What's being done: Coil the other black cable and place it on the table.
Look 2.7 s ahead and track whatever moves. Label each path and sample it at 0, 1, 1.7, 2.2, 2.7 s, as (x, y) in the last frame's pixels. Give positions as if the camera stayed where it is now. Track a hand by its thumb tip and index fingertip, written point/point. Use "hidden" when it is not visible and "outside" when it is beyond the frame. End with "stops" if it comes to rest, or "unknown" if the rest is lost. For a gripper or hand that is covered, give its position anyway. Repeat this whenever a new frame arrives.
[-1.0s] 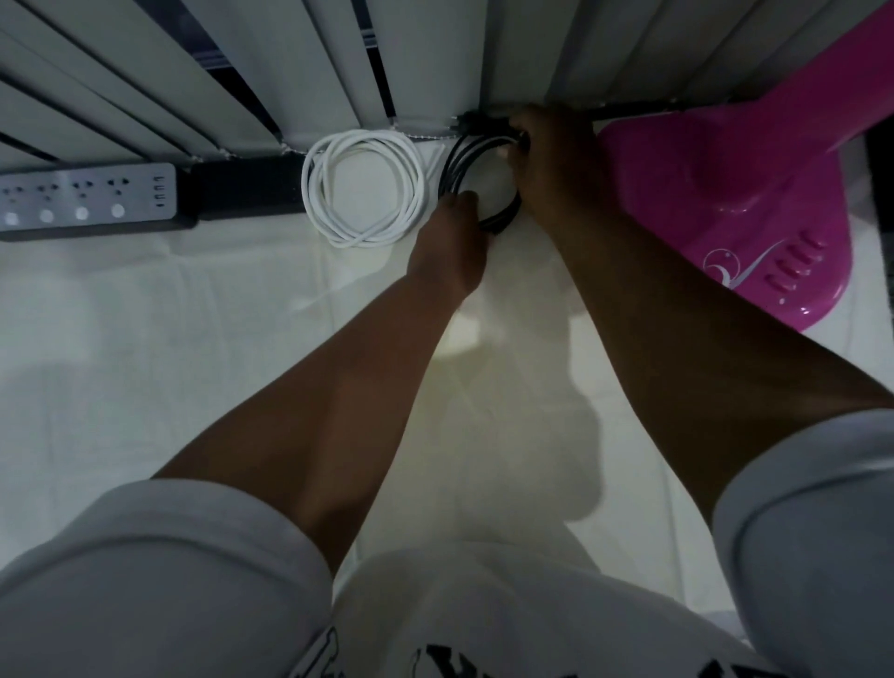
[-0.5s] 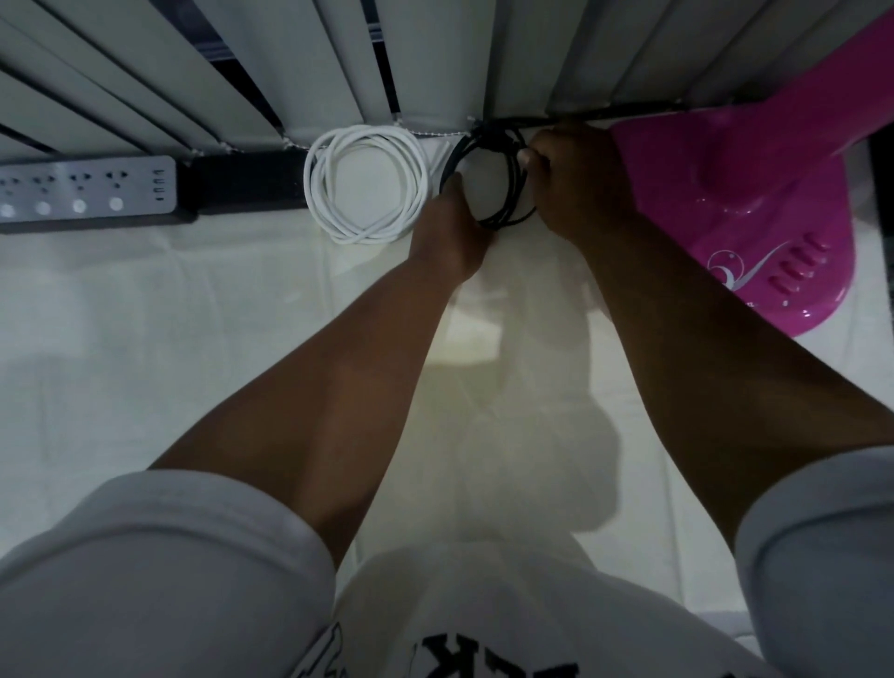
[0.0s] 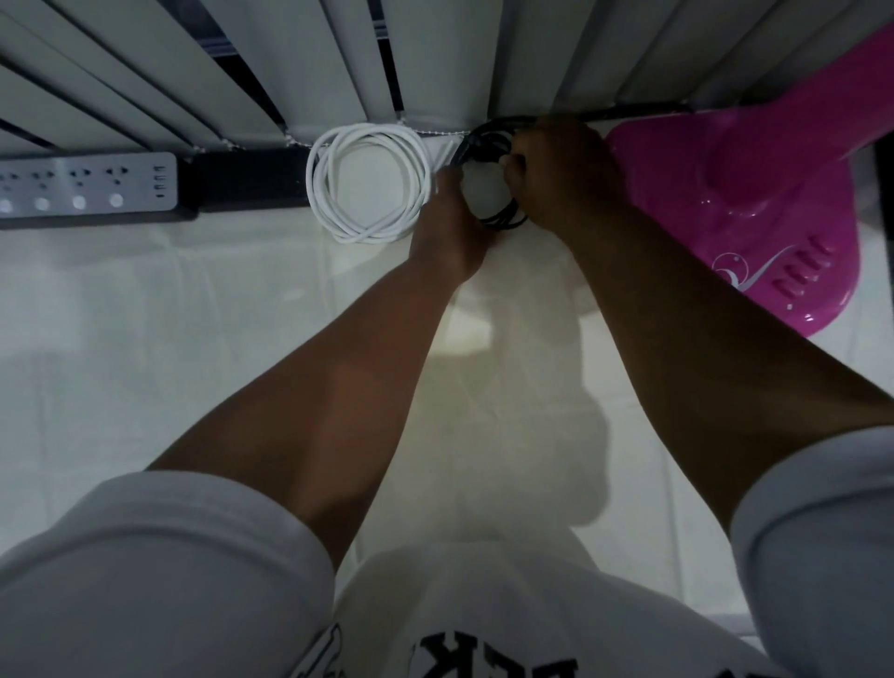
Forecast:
left hand: (502, 228)/(462, 177) (499, 231)/(457, 179) (502, 227)/(452, 155) (476, 234)/(456, 183) (483, 273)/(472, 215)
right hand: (512, 152)/(531, 162) (509, 148)/(527, 157) (506, 165)/(515, 158) (521, 203)/(527, 193) (507, 251)/(526, 190)

